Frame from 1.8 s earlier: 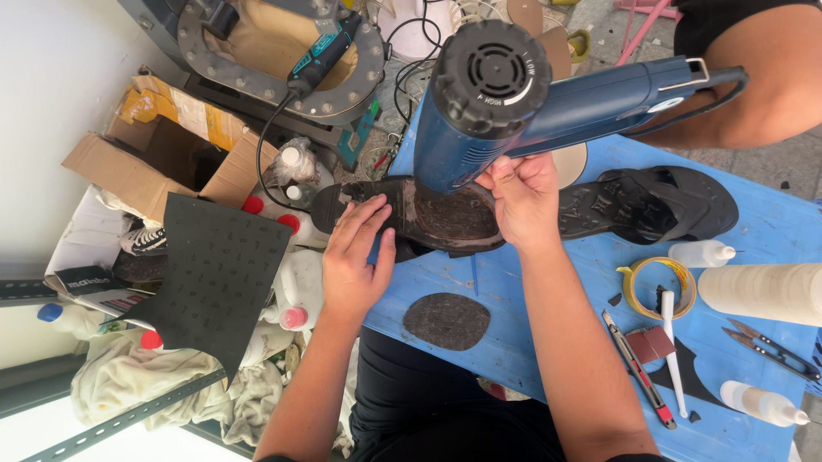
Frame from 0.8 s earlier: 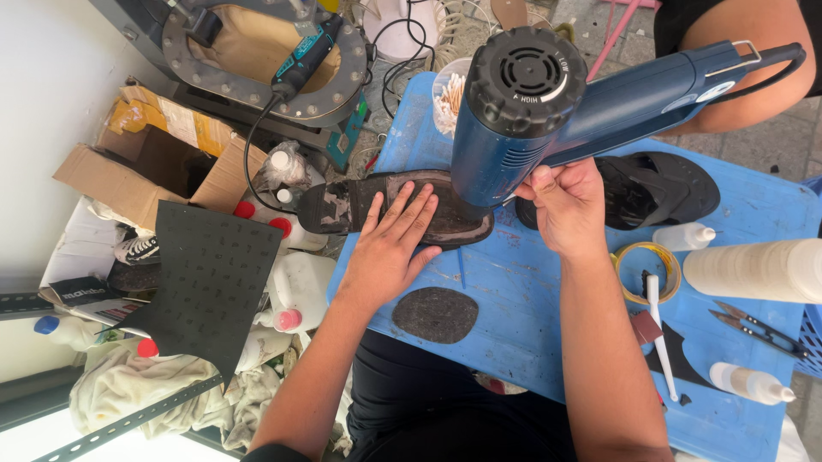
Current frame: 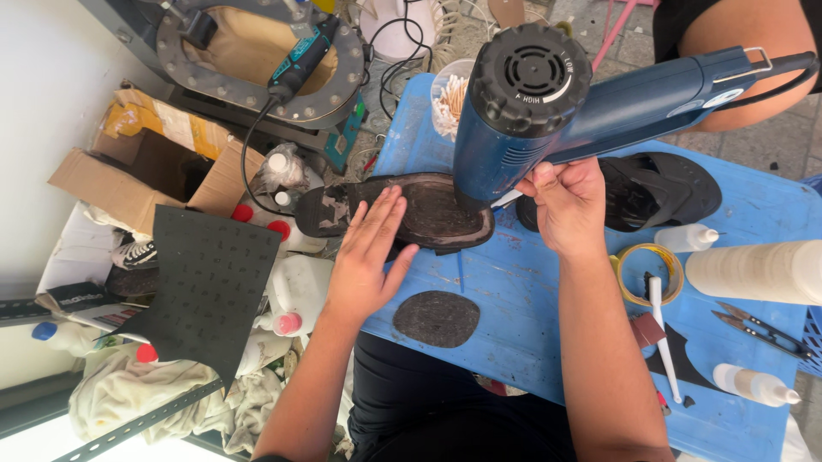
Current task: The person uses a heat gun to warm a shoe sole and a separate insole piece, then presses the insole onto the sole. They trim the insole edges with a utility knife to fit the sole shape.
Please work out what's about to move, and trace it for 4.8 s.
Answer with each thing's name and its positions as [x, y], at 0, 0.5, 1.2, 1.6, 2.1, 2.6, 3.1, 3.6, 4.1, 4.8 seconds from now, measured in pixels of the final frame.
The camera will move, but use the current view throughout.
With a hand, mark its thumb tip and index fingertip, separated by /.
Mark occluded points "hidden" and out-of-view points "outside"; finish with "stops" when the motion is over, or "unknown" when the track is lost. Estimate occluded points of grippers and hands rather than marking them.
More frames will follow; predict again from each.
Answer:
blue heat gun: [550, 122] [480, 129] [477, 240] [466, 210] [461, 214] [397, 188] [307, 85] [195, 172] [242, 228] hidden
left hand: [415, 246]/[401, 198] [355, 241]/[356, 227] [375, 281]/[379, 271] [476, 308]/[410, 221] [472, 304]/[402, 218] [414, 263]/[364, 197] [280, 87]/[306, 94] [166, 181]/[200, 183] [250, 239]/[220, 241] [353, 243]/[341, 223]
right hand: [538, 164]/[544, 148] [474, 177]/[468, 161] [490, 275]/[480, 263] [506, 247]/[505, 222] [499, 220]/[634, 188] [514, 215]/[569, 157] [509, 240]/[513, 200] [435, 271]/[443, 226] [435, 269]/[442, 231] [456, 332]/[462, 289]

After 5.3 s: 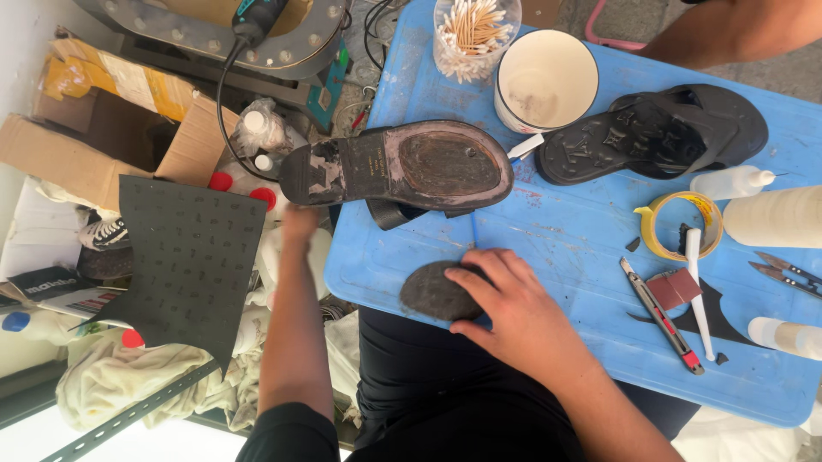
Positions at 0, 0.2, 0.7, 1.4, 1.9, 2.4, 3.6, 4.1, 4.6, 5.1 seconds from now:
black sandal with worn sole: [397, 167] [397, 167] [394, 162] [479, 295] [495, 312] [493, 298] stops
black oval insole piece: [444, 290] [434, 302] [504, 269] [529, 300] [515, 308] [498, 297] stops
left hand: [316, 199]/[304, 194] [216, 195]/[213, 197] [400, 221]/[428, 103] [524, 326]/[450, 248] [498, 316]/[502, 243] [515, 278]/[546, 231] [540, 266]/[549, 228] [546, 267]/[553, 234] [563, 265]/[552, 240] [509, 273]/[520, 235]
right hand: [456, 334]/[447, 271] [456, 343]/[440, 283] [543, 282]/[532, 266] [571, 321]/[587, 284] [548, 338]/[574, 298] [530, 317]/[547, 294] [530, 313]/[547, 285] stops

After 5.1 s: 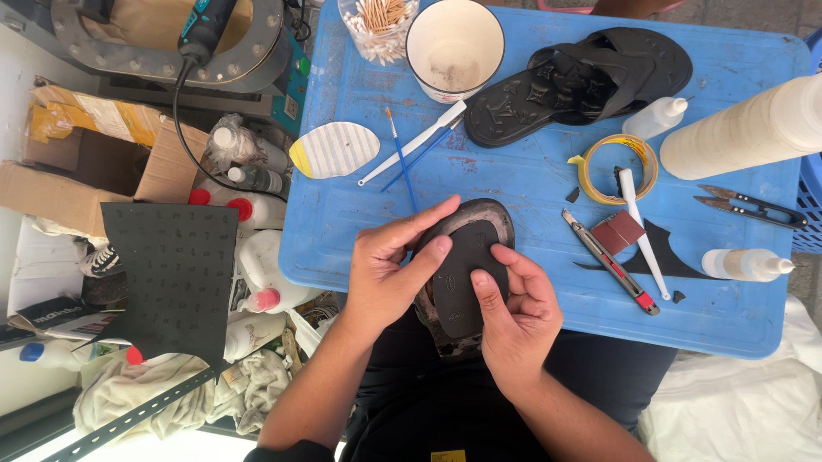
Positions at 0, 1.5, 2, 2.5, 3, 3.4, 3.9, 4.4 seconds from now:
black oval insole piece: [465, 277] [468, 262] [465, 261] [464, 258] [460, 256] stops
left hand: [446, 243]/[450, 204] [439, 228]/[444, 190] [441, 236]/[442, 190] [448, 224]/[440, 186] [442, 212]/[442, 185] [416, 242]/[428, 187] [427, 242]/[426, 186] [444, 227]/[435, 181]
right hand: [481, 279]/[496, 247] [478, 262]/[497, 228] [476, 261]/[496, 227] [473, 259]/[493, 221] [479, 264]/[498, 232] [478, 263]/[496, 230] stops

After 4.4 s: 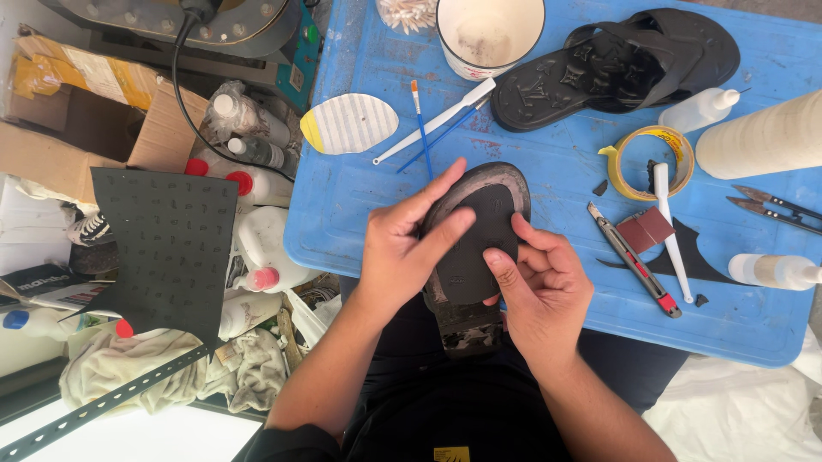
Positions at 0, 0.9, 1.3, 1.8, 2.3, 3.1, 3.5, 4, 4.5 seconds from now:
black oval insole piece: [478, 244] [479, 239] [479, 239] [473, 229] [466, 215] [467, 217] [470, 213] stops
left hand: [465, 217]/[459, 166] [504, 210]/[504, 143] [513, 209]/[503, 152] [505, 162]/[499, 143] [494, 180]/[488, 120] [425, 227]/[416, 174] [439, 224]/[427, 166] [443, 237]/[427, 160] [442, 223]/[429, 165]
right hand: [493, 256]/[513, 222] [498, 254]/[510, 233] [501, 253]/[515, 237] [498, 242]/[510, 223] [502, 244]/[505, 231] [493, 247]/[494, 233] stops

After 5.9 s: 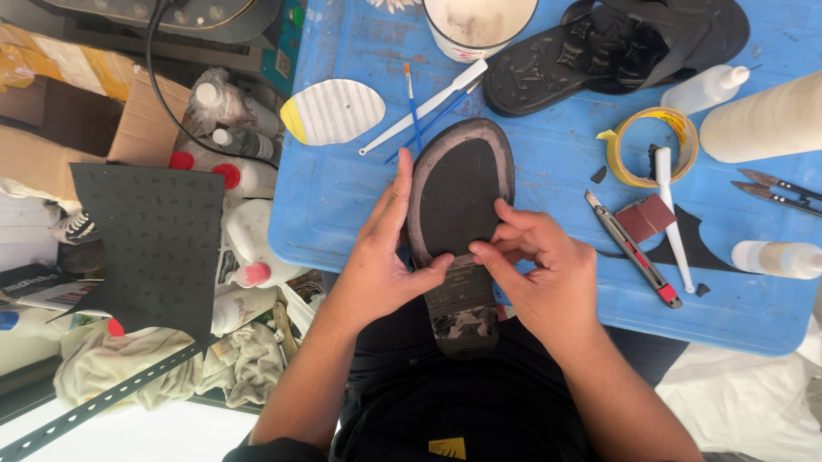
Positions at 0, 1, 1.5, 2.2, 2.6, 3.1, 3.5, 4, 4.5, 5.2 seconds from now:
black sandal with worn sole: [460, 239] [464, 235] [465, 234] [468, 234] [467, 232] [464, 231] [465, 226] stops
left hand: [449, 260]/[402, 149] [458, 253]/[401, 145] [462, 247]/[406, 148] [472, 246]/[412, 145] [480, 243]/[412, 142] [477, 239]/[405, 141] [482, 238]/[404, 137] [490, 226]/[424, 136] [483, 221]/[420, 144] [473, 216]/[420, 138]
right hand: [477, 246]/[494, 206] [477, 247]/[480, 220] [485, 245]/[491, 211] [500, 232]/[500, 202] [499, 232]/[507, 198] [509, 232]/[519, 198] [505, 235]/[524, 193] [513, 199]/[532, 179] [505, 202]/[530, 176] [503, 219]/[522, 180]

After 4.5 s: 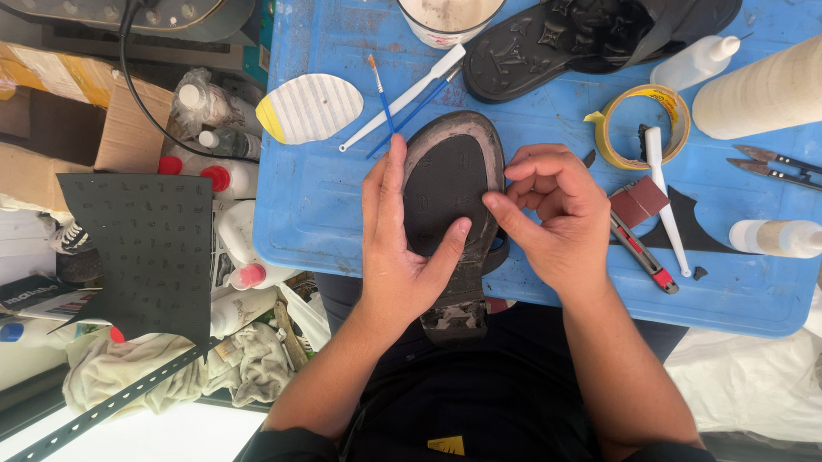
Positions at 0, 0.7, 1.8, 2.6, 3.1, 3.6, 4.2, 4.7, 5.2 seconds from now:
black oval insole piece: [446, 194] [445, 190] [444, 189] [445, 186] [445, 188] [444, 185] [456, 186] [459, 173] [465, 185]
left hand: [464, 220]/[392, 146] [454, 215]/[391, 139] [452, 213]/[391, 133] [448, 208]/[394, 137] [466, 218]/[393, 133] [472, 227]/[393, 128] [446, 237]/[395, 123] [446, 229]/[405, 144] [443, 221]/[417, 161]
right hand: [487, 199]/[510, 171] [487, 216]/[502, 176] [478, 230]/[489, 187] [481, 228]/[497, 181] [494, 222]/[501, 180] [492, 221]/[506, 178] [500, 228]/[530, 155] [484, 220]/[506, 123] [497, 146]/[489, 94]

